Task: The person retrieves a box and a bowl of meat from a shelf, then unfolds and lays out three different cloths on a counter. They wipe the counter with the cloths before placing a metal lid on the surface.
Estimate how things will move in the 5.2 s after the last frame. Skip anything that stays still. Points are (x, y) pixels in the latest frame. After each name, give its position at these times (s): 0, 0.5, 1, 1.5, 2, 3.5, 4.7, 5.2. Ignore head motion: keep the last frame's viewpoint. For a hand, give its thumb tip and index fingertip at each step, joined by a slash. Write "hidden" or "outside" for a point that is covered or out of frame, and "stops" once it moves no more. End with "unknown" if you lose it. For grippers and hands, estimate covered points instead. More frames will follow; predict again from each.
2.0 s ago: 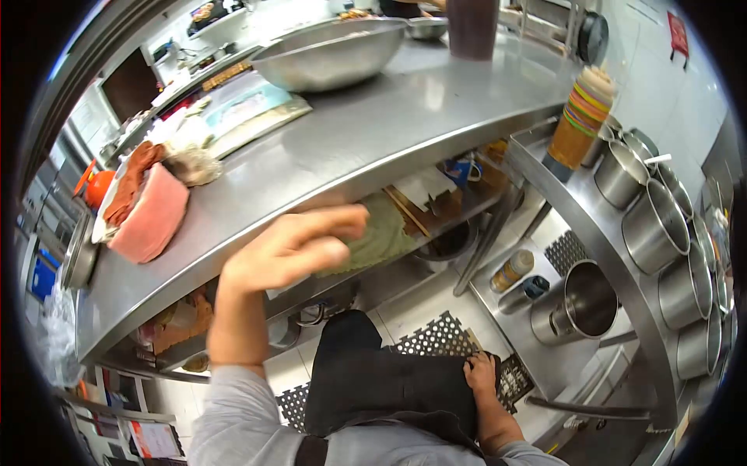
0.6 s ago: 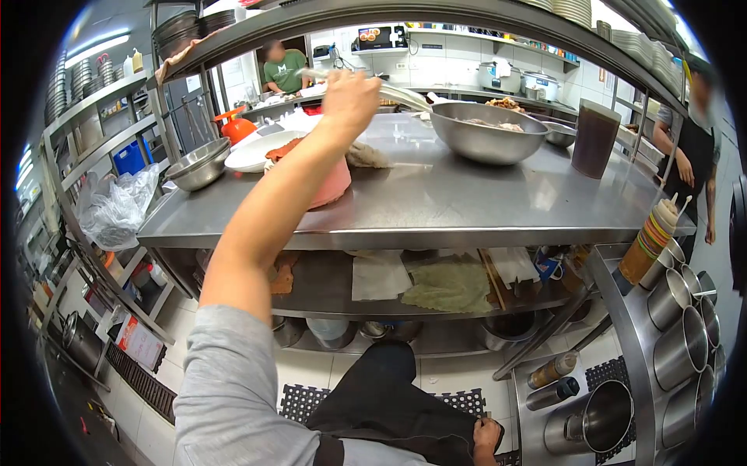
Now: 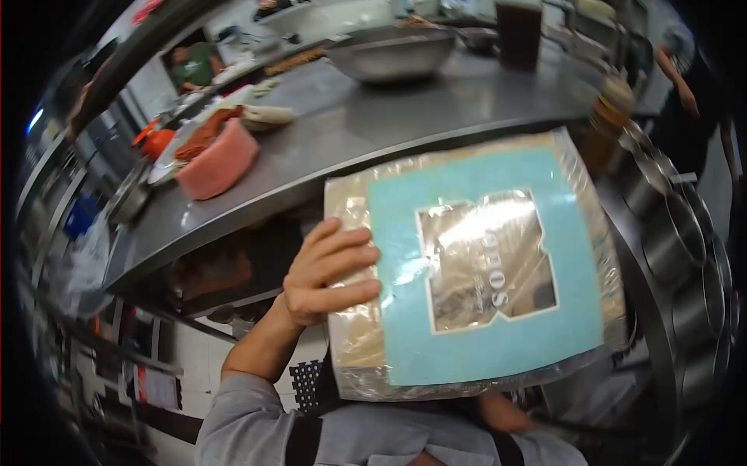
flat plastic packet with turquoise label: (476, 263) (460, 300) (439, 267) (459, 244) hidden hidden hidden hidden
rust-orange cloth: (208, 132) (208, 132) (208, 132) (208, 132) (208, 132) (212, 93) (293, 81) (293, 81)
off-white cloth: (266, 116) (266, 116) (266, 116) (266, 116) (266, 116) (266, 116) (235, 85) (225, 63)
short stained pink cloth: hidden hidden hidden hidden hidden (225, 142) (225, 142) (191, 98)
left hand: (362, 296)/(373, 284) (403, 320)/(423, 309) (389, 325)/(386, 304) (428, 257)/(431, 252) (425, 277)/(422, 275) (208, 83)/(212, 83) (249, 104)/(257, 98) (250, 95)/(256, 93)
right hand: (491, 341)/(489, 328) (478, 324)/(477, 319) (468, 291)/(467, 288) (468, 263)/(476, 264) (467, 364)/(467, 369) unknown

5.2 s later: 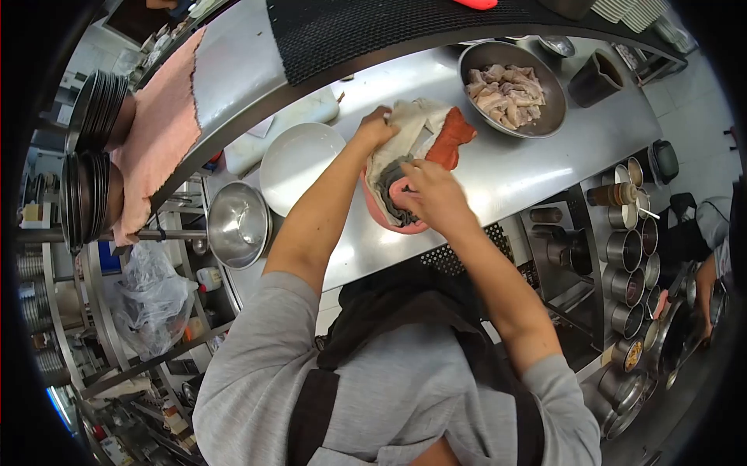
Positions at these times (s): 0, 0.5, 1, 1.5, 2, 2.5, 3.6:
off-white cloth: (404, 130) (413, 120) (472, 116) (472, 116) (472, 116) hidden hidden
long salmon-pink cloth: (391, 221) (430, 199) (434, 187) (449, 147) (621, 116) (554, 54) (581, 420)
short stained pink cloth: (404, 192) (501, 198) (507, 199) (510, 197) (530, 257) (530, 257) hidden
dark grey cloth: (391, 184) (442, 192) (458, 195) (459, 196) hidden hidden hidden
left hand: (398, 131)/(387, 114) (399, 109)/(388, 90) (414, 133)/(403, 129) (412, 109)/(414, 77) unknown
right hand: (413, 204)/(413, 181) (501, 208)/(504, 213) (497, 220)/(514, 195) (481, 210)/(494, 203) (459, 231)/(468, 208) (461, 161)/(481, 126) (496, 404)/(491, 409)

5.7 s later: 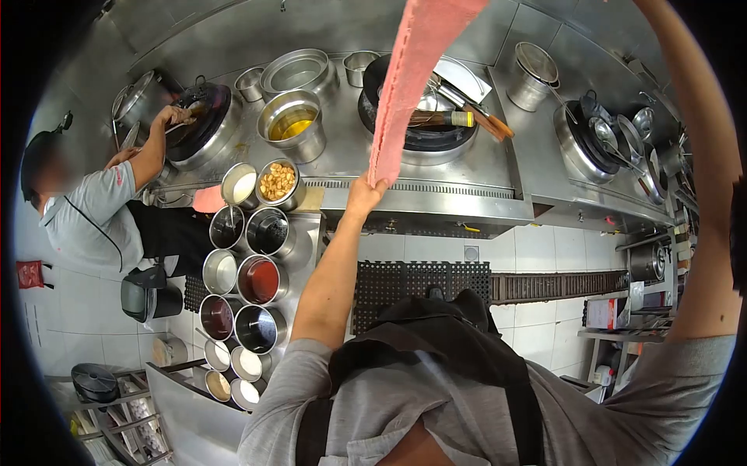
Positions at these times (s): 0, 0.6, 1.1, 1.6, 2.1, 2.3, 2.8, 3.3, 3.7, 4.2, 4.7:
long salmon-pink cloth: (411, 64) (468, 199) (446, 206) (455, 200) (459, 196) (459, 195) (450, 201) (451, 199) (444, 204) (434, 201) (434, 201)
left hand: (385, 183)/(379, 172) (313, 192)/(313, 186) (338, 196)/(329, 198) (339, 194)/(332, 198) (330, 185)/(318, 180) (370, 188)/(357, 177) (356, 197)/(338, 185) (354, 192)/(333, 182) (348, 202)/(329, 192) (393, 333)/(386, 330) (379, 370)/(372, 368)
right hand: outside (581, 205)/(597, 208) (511, 203)/(521, 207) (526, 205)/(528, 205) (540, 206)/(542, 201) (516, 205)/(520, 196) (510, 209)/(519, 196) (512, 207)/(521, 194) (514, 209)/(522, 198) (531, 283)/(535, 286) (492, 258)/(492, 252)

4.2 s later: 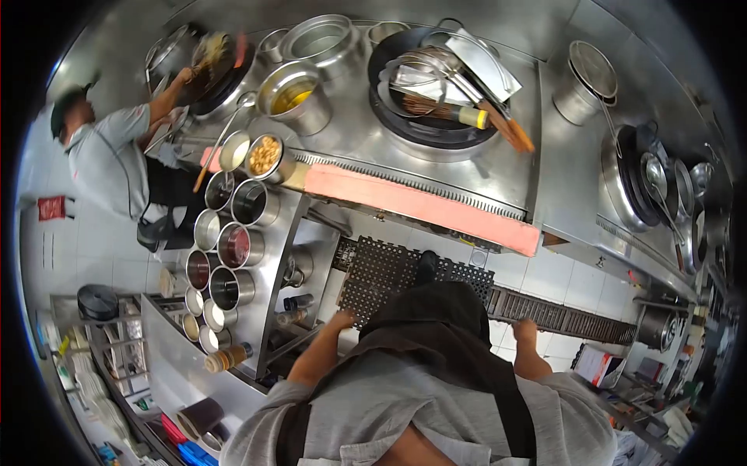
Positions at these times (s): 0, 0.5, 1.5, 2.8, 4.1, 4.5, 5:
short stained pink cloth: hidden hidden outside (246, 411) (356, 186) (358, 185) (364, 197)
left hand: (356, 323)/(352, 317) (333, 352)/(330, 348) (339, 420)/(335, 419) (283, 428)/(276, 418) (305, 175)/(303, 175) (311, 170)/(307, 166) (315, 189)/(313, 186)
right hand: (512, 321)/(516, 325) (463, 289)/(468, 280) (361, 321)/(358, 316) (226, 435)/(217, 421) (400, 193)/(408, 191) (409, 190)/(413, 182) (422, 206)/(424, 197)

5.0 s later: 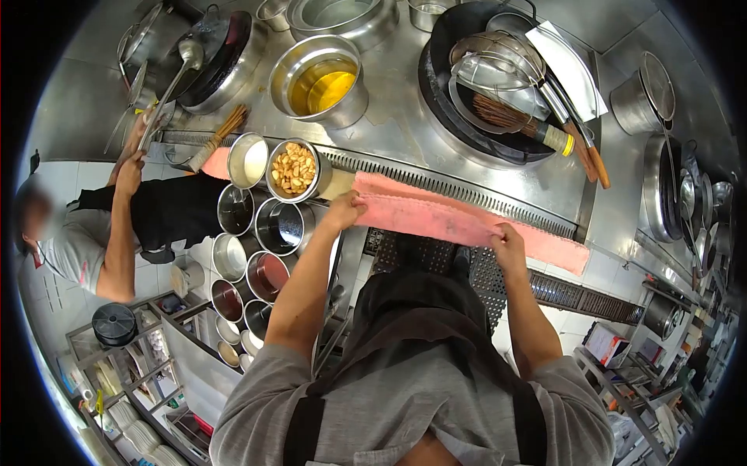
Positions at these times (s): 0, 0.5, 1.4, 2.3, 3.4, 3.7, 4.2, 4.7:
long salmon-pink cloth: (473, 214) (475, 223) (485, 226) (661, 315) (637, 277) (539, 246) (507, 236) (505, 236)
short stained pink cloth: (425, 218) (456, 242) (508, 284) (668, 394) (671, 334) (608, 305) (571, 283) (568, 295)
left hand: (365, 210)/(359, 203) (364, 186)/(361, 177) (371, 175)/(366, 172) (601, 292)/(609, 287) (478, 225)/(480, 215) (378, 189)/(385, 183) (373, 220)/(384, 204) (373, 201)/(371, 182)
right hand: (494, 237)/(495, 224) (505, 260)/(508, 261) (507, 281)/(508, 275) (701, 385)/(711, 362) (716, 327)/(719, 314) (617, 292)/(621, 286) (575, 280)/(579, 267) (581, 267)/(584, 264)

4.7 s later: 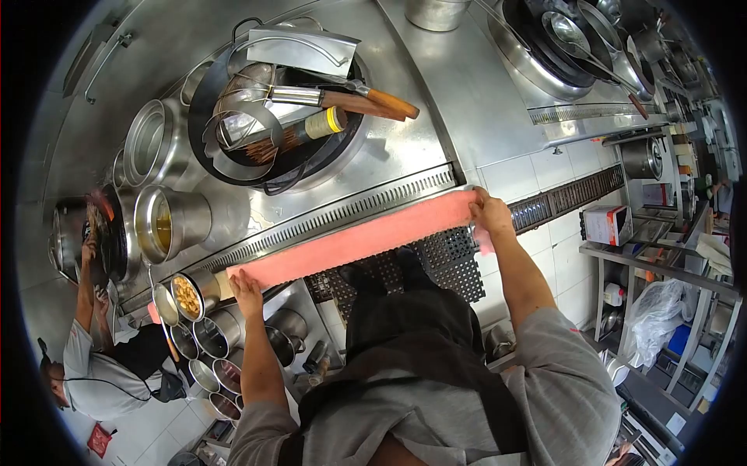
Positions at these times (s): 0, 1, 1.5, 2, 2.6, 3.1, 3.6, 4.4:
short stained pink cloth: (483, 239) (490, 236) (193, 273) (262, 272) (273, 266) (271, 268) (263, 282) (263, 282)
left hand: (252, 281)/(240, 268) (489, 241)/(497, 198) (117, 312)/(107, 285) (219, 289)/(215, 284) (228, 285)/(223, 279) (245, 298)/(238, 284) (399, 372)/(391, 369) outside
right hand: (475, 203)/(479, 197) (478, 204)/(479, 162) (296, 312)/(292, 289) (307, 261)/(313, 246) (332, 251)/(337, 246) (342, 270)/(330, 266) (410, 267)/(404, 267) (394, 408)/(392, 408)

